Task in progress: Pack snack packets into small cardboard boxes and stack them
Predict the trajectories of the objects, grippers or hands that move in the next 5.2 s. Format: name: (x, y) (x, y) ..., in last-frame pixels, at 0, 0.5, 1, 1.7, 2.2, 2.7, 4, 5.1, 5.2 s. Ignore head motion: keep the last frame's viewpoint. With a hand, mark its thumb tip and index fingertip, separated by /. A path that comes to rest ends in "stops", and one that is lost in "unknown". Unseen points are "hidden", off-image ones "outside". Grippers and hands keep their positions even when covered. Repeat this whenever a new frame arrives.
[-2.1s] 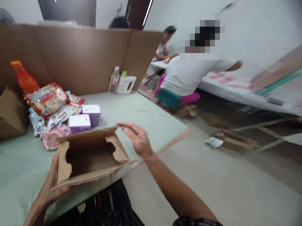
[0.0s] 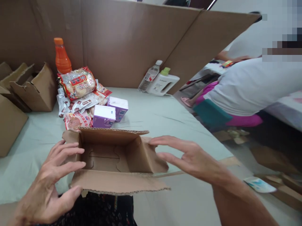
small cardboard box: (116, 158) (118, 156) (110, 169) (117, 164) (120, 157) (109, 162) (114, 152) (118, 144) (117, 143)
purple tissue pack: (104, 117) (102, 115) (139, 142) (100, 154) (101, 147) stops
purple tissue pack: (118, 108) (118, 108) (118, 108) (118, 108) (114, 109) (165, 137) (133, 148) stops
left hand: (76, 179)/(86, 166) (84, 187)/(88, 163) (88, 189)/(88, 163) (95, 193)/(96, 166) (91, 180)/(94, 165) (85, 177)/(95, 163) (84, 166)/(77, 145) (92, 157)/(100, 133) (93, 153)/(100, 128)
right hand: (157, 151)/(148, 146) (105, 121)/(101, 110) (160, 157)/(146, 110) (107, 159)/(97, 145) (117, 112)/(115, 100) (168, 152)/(168, 114) (132, 132)/(123, 120) (158, 145)/(152, 139) (155, 147)/(144, 143)

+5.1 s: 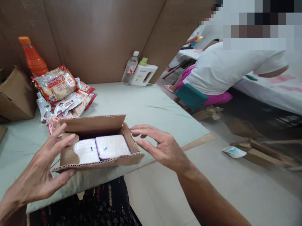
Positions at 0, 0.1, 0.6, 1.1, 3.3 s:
left hand: (72, 164)/(76, 138) (73, 160)/(75, 133) (75, 153)/(59, 129) (77, 174)/(79, 146) (94, 160)/(97, 147)
right hand: (135, 139)/(129, 135) (133, 142)/(123, 139) (127, 136)/(125, 112) (122, 162)/(110, 144) unknown

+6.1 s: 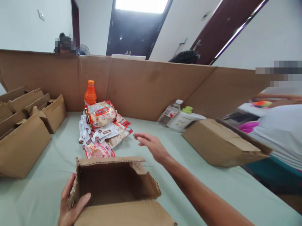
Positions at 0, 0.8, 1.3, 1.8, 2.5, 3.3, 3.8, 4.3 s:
small taped cardboard box: (116, 191) (117, 189) (115, 194) (117, 194) (117, 190) (121, 178) (123, 180) (121, 177)
red and clear rice cracker bag: (101, 114) (121, 112) (119, 138) (140, 168) (111, 179) (120, 178) stops
left hand: (84, 204)/(81, 187) (86, 202)/(92, 190) (86, 195)/(90, 190) (86, 198)/(91, 195) (90, 201)/(96, 198) (91, 204)/(95, 194) (94, 197)/(98, 197) (95, 195)/(99, 193)
right hand: (135, 137)/(133, 136) (131, 108)/(134, 104) (157, 142)/(154, 134) (165, 165)/(175, 166) (138, 192)/(133, 199) (136, 161)/(122, 157) (153, 165)/(140, 161) (148, 181)/(141, 167)

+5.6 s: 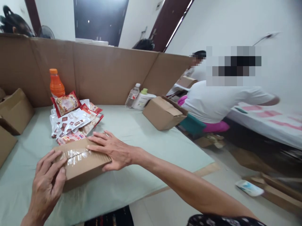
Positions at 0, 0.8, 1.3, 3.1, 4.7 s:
small taped cardboard box: (83, 162) (167, 152) (197, 137) (196, 144) (196, 144)
small brown cardboard box: (6, 144) hidden hidden hidden (67, 177)
pink snack packet: (71, 137) (71, 137) (71, 137) (73, 146) (121, 134)
left hand: (61, 168)/(67, 161) (99, 168)/(100, 151) (98, 178)/(100, 169) unknown
right hand: (102, 174)/(86, 148) (179, 164)/(171, 141) (205, 140)/(211, 130) (80, 156)/(76, 147) (96, 171)/(86, 151)

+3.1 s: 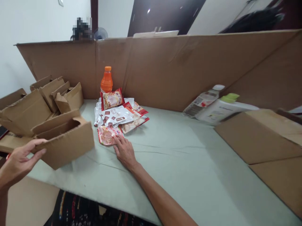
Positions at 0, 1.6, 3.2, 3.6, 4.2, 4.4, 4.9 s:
small brown cardboard box: hidden (109, 156) (122, 168) (121, 169) (127, 170) (122, 173) (126, 169)
pink snack packet: (109, 134) (170, 140) stops
red-edged white and brown snack pouch: (134, 124) (134, 124) (174, 154) (149, 132) (132, 177) (114, 166) (119, 176)
right hand: (115, 145)/(113, 136) (143, 162)/(131, 141) (183, 158)/(185, 159) (160, 152)/(154, 153) (161, 172)/(143, 171) (130, 159)/(121, 157) (136, 176)/(132, 178)

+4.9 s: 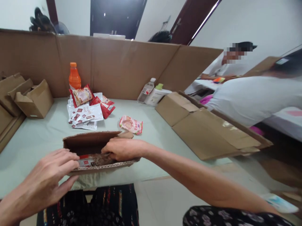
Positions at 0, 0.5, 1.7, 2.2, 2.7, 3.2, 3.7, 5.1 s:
small brown cardboard box: (99, 153) (101, 152) (104, 160) (100, 156) (96, 153) (96, 151) (90, 153) (164, 109)
pink snack packet: (131, 125) (131, 125) (130, 135) (98, 150) (98, 150) (98, 150) hidden hidden
red-edged white and brown snack pouch: (94, 161) (96, 153) (96, 153) (96, 153) (96, 153) hidden hidden hidden
left hand: (73, 171)/(80, 171) (82, 171)/(92, 172) (100, 169)/(106, 173) unknown
right hand: (109, 158)/(107, 161) (134, 117)/(134, 114) (138, 141)/(141, 145) (112, 151)/(111, 153) (130, 169)/(118, 152) (119, 154)/(115, 131) (111, 173)/(99, 149) (162, 116)/(167, 107)

